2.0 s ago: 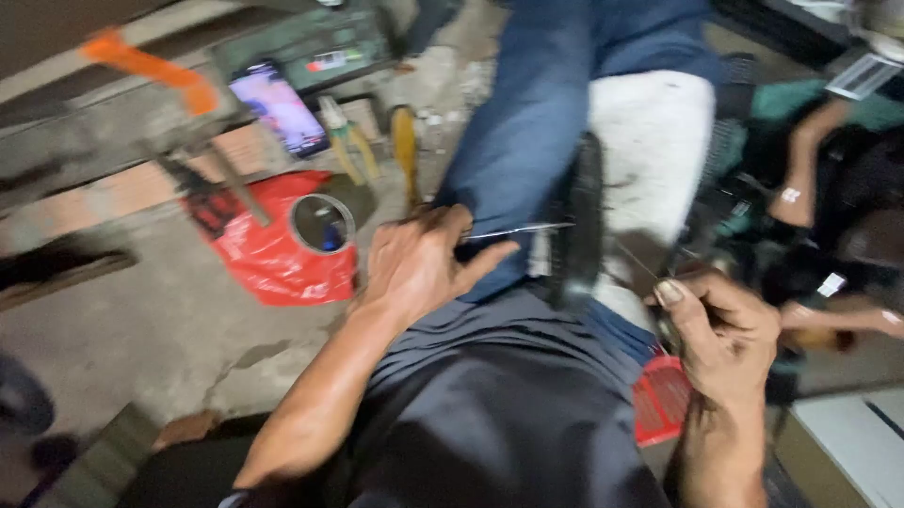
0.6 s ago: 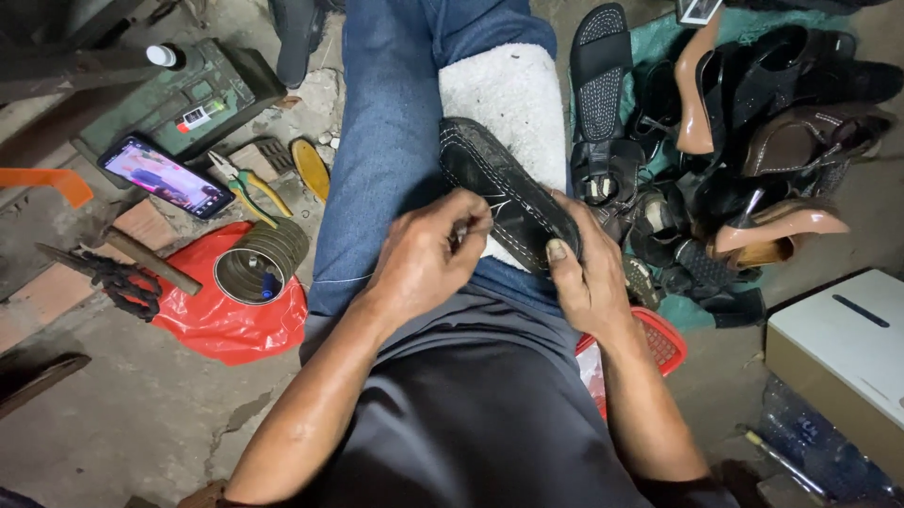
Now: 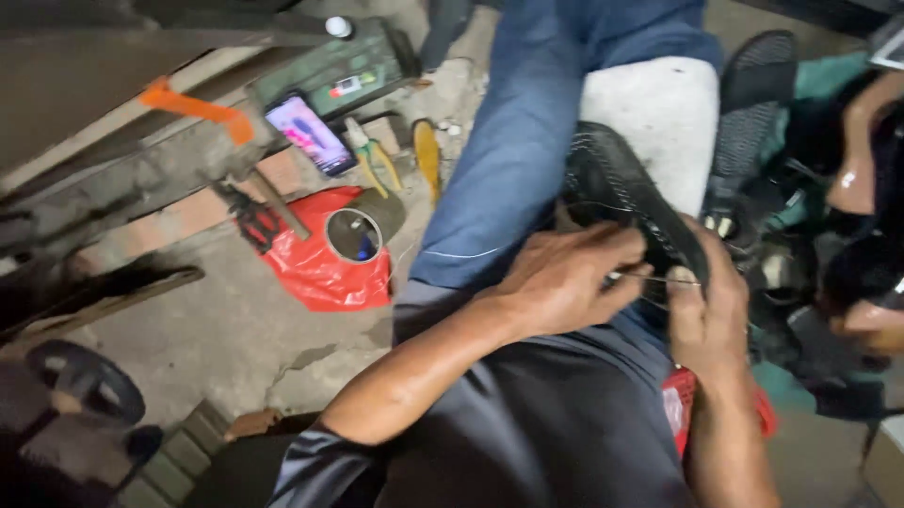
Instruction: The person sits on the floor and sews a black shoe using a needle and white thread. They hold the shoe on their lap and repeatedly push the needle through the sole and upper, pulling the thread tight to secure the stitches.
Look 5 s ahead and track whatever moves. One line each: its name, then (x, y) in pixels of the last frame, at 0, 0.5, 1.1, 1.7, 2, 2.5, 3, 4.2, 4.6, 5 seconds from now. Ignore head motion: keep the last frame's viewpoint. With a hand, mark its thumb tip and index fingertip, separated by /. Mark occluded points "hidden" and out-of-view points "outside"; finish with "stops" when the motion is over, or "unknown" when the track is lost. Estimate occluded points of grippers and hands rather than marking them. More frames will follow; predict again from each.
black shoe with white stitching: (636, 205) (635, 209) (632, 207) (627, 210) stops
sewing awl needle: (660, 278) (649, 232) (647, 240) (625, 300) (443, 267) (309, 325) (429, 229) (621, 283) (629, 282) (630, 282)
white thread: (463, 255) (458, 253) (461, 253) (509, 231) (522, 224) (515, 222) (526, 222) (476, 241) stops
left hand: (641, 273)/(627, 263) (604, 234)/(621, 212) (589, 225)/(600, 227) (617, 313)/(583, 306) (447, 279)/(442, 277) (309, 322)/(311, 335) (410, 241)/(411, 227) (594, 283)/(629, 225) stops
right hand: (682, 271)/(675, 220) (680, 267)/(671, 256) (671, 270)/(668, 240) (672, 271)/(663, 245) (669, 275)/(660, 249) (660, 282)/(655, 252) (667, 285)/(663, 273) (838, 287)/(828, 275) (766, 236)/(788, 232) (649, 256)/(658, 236)

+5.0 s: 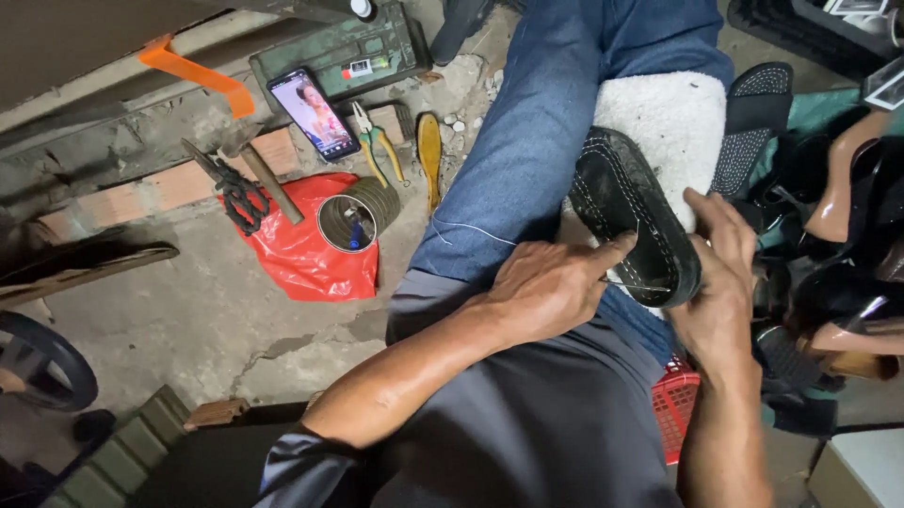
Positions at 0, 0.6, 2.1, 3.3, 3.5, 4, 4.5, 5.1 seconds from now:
black shoe with white stitching: (636, 216) (636, 217) (655, 217) (644, 208) (643, 217) (636, 228) stops
sewing awl needle: (636, 286) (635, 288) (601, 271) (645, 238) (660, 235) (612, 242) hidden hidden
white thread: (480, 231) (481, 230) (621, 242) (490, 217) stops
left hand: (599, 281)/(635, 235) (597, 281)/(635, 233) (571, 270)/(610, 241) (626, 255)/(673, 240) (621, 257)/(672, 241) (592, 272)/(636, 239) (596, 265)/(644, 235) (599, 261)/(648, 234)
right hand: (658, 261)/(665, 243) (737, 301)/(704, 231) (703, 274)/(700, 291) (698, 257)/(682, 281) (685, 275)/(683, 286) (637, 290)/(664, 274) (644, 283)/(677, 266) (646, 283)/(682, 268)

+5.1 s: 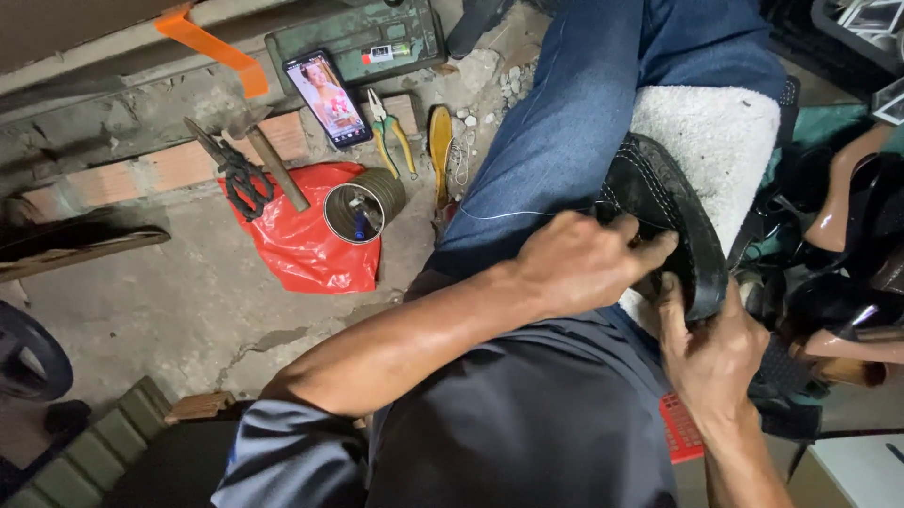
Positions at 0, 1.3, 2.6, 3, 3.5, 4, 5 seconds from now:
black shoe with white stitching: (668, 226) (645, 231) (647, 231) (634, 234) (621, 232) (663, 233) (671, 216)
sewing awl needle: hidden hidden hidden (662, 246) (534, 239) (633, 251) (690, 265)
white thread: (508, 213) (508, 213) (499, 216) (663, 252) (576, 224) (612, 234) (525, 203)
left hand: (627, 258)/(677, 232) (592, 250)/(614, 248) (591, 250)/(613, 252) (616, 266)/(593, 246) (560, 267)/(497, 242) (659, 287)/(603, 249) (661, 248)/(662, 239)
right hand: (671, 282)/(707, 269) (700, 299)/(691, 299) (677, 255)/(677, 235) (682, 271)/(703, 227) (682, 291)/(672, 277) (659, 316)/(741, 252) (716, 272)/(694, 237)

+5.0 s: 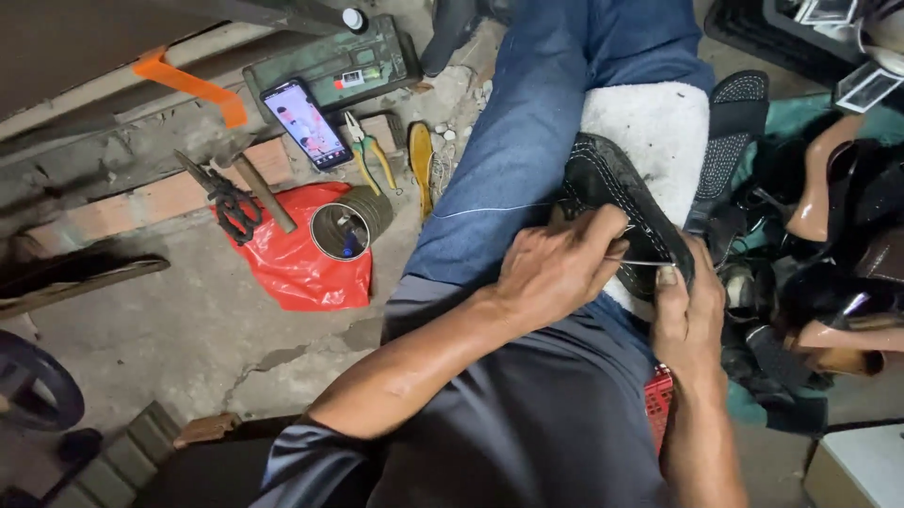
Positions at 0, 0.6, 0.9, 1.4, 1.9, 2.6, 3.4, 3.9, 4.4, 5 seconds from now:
black shoe with white stitching: (630, 214) (622, 212) (617, 205) (620, 213) (612, 213) (607, 220) (603, 219) (603, 215) (609, 214) (613, 218)
sewing awl needle: (646, 262) (615, 269) (653, 273) (627, 231) (583, 246) (311, 279) (431, 210) (602, 281) (621, 291) (621, 281)
white thread: (501, 209) (491, 206) (483, 209) (481, 208) (489, 205) (479, 246) (522, 234) (594, 223) (481, 240) (465, 249)
left hand: (619, 247)/(617, 238) (607, 272)/(601, 268) (625, 265)/(604, 270) (589, 222)/(588, 234) (580, 260)/(580, 252) (309, 292)/(305, 287) (417, 219)/(420, 216) (579, 273)/(576, 272) (580, 284)/(607, 239) (594, 263)/(618, 244)
right hand: (674, 267)/(655, 233) (664, 264)/(649, 237) (661, 264)/(641, 231) (660, 261)/(639, 241) (639, 271)/(630, 242) (632, 272)/(630, 238) (624, 273)/(628, 239) (669, 273)/(641, 251) (781, 301)/(751, 319) (632, 279)/(650, 286)

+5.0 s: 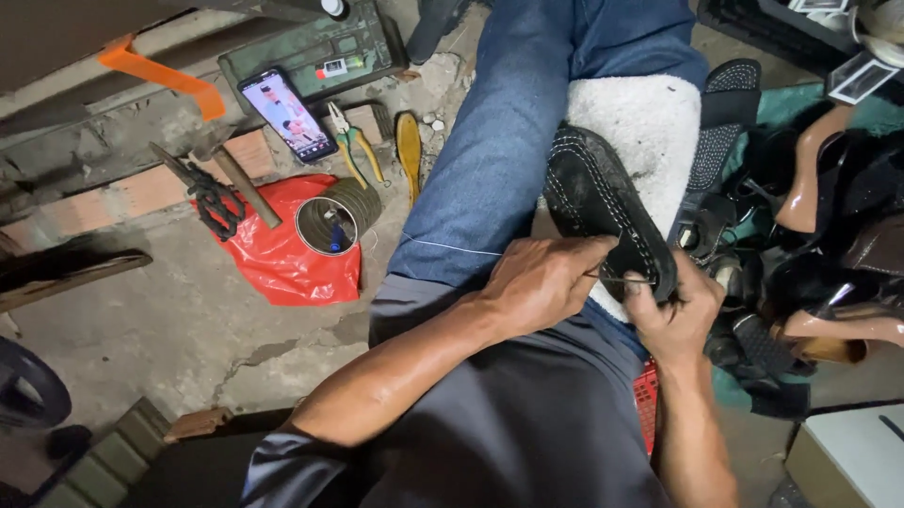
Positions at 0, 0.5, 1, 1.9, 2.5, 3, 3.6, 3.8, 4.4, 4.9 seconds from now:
black shoe with white stitching: (610, 212) (611, 210) (603, 205) (604, 210) (611, 211) (591, 209) stops
sewing awl needle: (619, 278) (626, 227) (619, 234) (595, 246) hidden hidden hidden hidden hidden hidden
white thread: (459, 247) (433, 240) stops
left hand: (591, 260)/(616, 240) (585, 266)/(610, 233) (592, 261)/(629, 247) (568, 265)/(609, 237) (582, 256)/(618, 223) (549, 245)/(567, 236) (539, 238)/(561, 233) (544, 237)/(562, 233) (557, 233)/(561, 237) (537, 240)/(560, 237)
right hand: (630, 274)/(647, 281) (680, 259)/(663, 274) (669, 256)/(656, 271) (615, 274)/(642, 271) (608, 283)/(640, 260) (634, 238)/(633, 199) (633, 240)/(654, 193) (611, 254)/(614, 251) (600, 256)/(594, 244) (645, 229)/(638, 217)

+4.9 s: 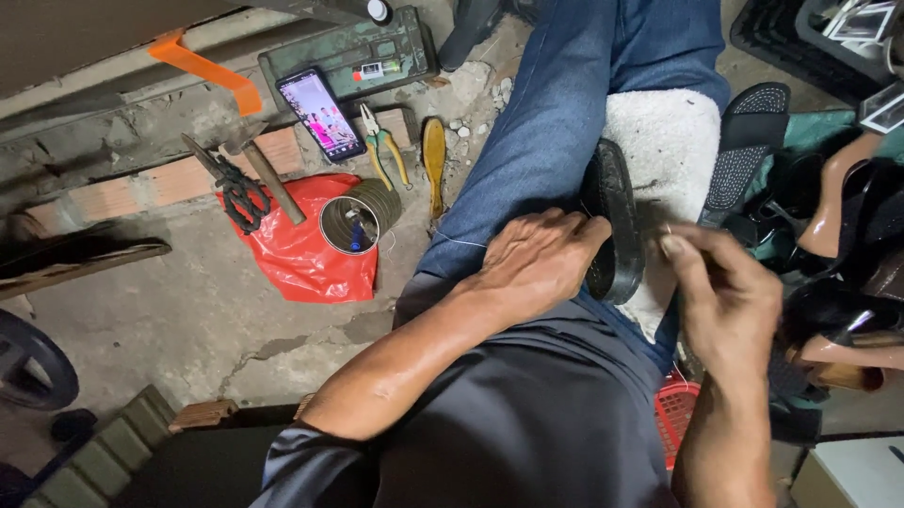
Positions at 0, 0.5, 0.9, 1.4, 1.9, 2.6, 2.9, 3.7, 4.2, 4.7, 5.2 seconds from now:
black shoe with white stitching: (614, 220) (610, 221) (593, 219) (595, 218) (623, 216) (634, 221) (635, 222) (617, 224) (631, 219) stops
sewing awl needle: hidden hidden (494, 226) (551, 239) (604, 249) (633, 239) (483, 266) (354, 232) (593, 260) (385, 226) (609, 259)
white thread: (460, 240) (458, 240) (548, 226) (581, 229) (641, 245) (628, 233) (544, 242) (513, 233) (599, 237) (506, 224) (610, 236)
left hand: (562, 247)/(586, 245) (588, 246)/(575, 253) (535, 252)/(471, 239) (557, 252)/(536, 240) (594, 250)/(595, 244) (602, 233)/(605, 237) (468, 289)/(475, 277) (353, 254)/(352, 245) (559, 252)/(558, 260) (385, 238)/(390, 228) (581, 263)/(603, 250)
right hand: (673, 241)/(666, 229) (644, 268)/(637, 229) (644, 257)/(641, 232) (709, 304)/(688, 303) (609, 291)/(676, 234) (648, 288)/(672, 293) (648, 289)/(678, 295) (632, 292)/(660, 298) (668, 292)/(694, 313) (654, 293)/(673, 303) (658, 296)/(674, 302)

